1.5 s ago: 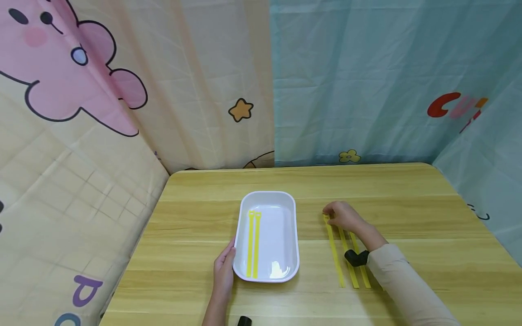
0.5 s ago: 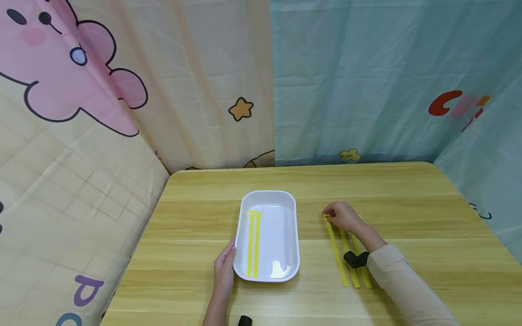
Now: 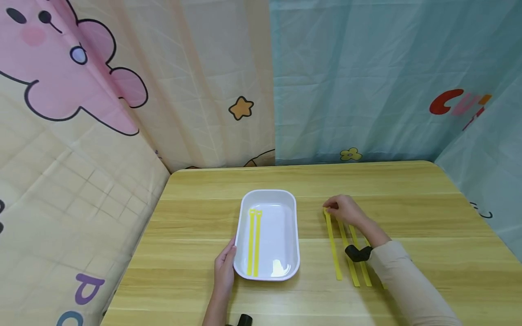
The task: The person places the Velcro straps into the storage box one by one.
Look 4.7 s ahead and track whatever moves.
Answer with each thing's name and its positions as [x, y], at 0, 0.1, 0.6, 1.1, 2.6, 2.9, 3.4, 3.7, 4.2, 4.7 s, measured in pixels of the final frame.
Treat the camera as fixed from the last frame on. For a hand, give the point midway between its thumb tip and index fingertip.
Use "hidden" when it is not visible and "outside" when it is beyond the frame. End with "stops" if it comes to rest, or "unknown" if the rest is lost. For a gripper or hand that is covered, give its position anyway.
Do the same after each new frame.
yellow Velcro strap: [333, 244] [333, 245] [333, 240] [332, 236] [335, 229] [334, 227] [334, 223] [333, 221] [328, 208] [314, 196]
right hand: [325, 209] [325, 209] [328, 204] [328, 201] [332, 196] [332, 195] [332, 194] [332, 193] [328, 184] [317, 175]

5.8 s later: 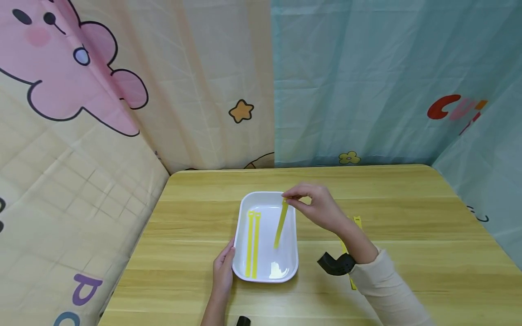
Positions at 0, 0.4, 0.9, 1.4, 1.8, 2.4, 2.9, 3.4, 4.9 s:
yellow Velcro strap: [281, 224] [275, 235] [269, 248] [266, 249] [265, 245] [263, 243] stops
right hand: [284, 202] [277, 213] [271, 224] [268, 225] [267, 219] [264, 212] [265, 211] [262, 211] [259, 211]

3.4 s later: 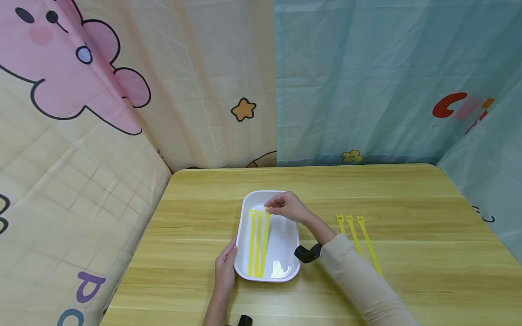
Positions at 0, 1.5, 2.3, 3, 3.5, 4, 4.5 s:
right hand: [265, 210] [261, 210] [260, 211] [263, 210] [263, 209] [264, 207] [259, 198]

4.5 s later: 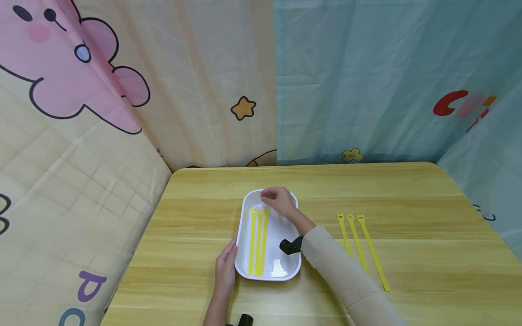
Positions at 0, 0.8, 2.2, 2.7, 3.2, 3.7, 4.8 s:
right hand: [259, 197] [289, 188] [331, 202] [336, 207] [338, 212] [338, 216] [343, 212]

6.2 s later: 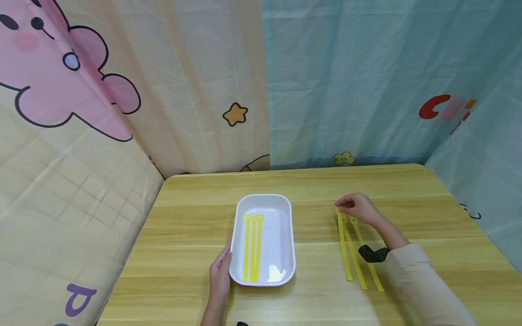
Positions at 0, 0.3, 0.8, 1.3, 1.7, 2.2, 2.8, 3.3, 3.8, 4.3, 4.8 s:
yellow Velcro strap: [343, 244] [343, 244] [342, 241] [343, 240] [342, 238] [341, 234] [339, 230] [340, 227] [340, 221] [337, 214] [324, 208]
right hand: [338, 208] [338, 207] [338, 204] [338, 204] [338, 202] [337, 199] [336, 196] [337, 195] [340, 192] [340, 186] [331, 181]

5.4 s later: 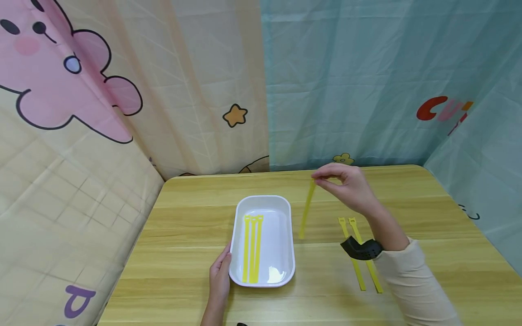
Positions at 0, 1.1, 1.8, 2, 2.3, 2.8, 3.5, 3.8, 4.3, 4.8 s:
yellow Velcro strap: [307, 208] [287, 223] [276, 238] [274, 241] [272, 245] [270, 248] stops
right hand: [313, 181] [291, 196] [279, 212] [277, 214] [274, 218] [273, 221] [270, 217] [268, 216] [267, 213] [267, 210]

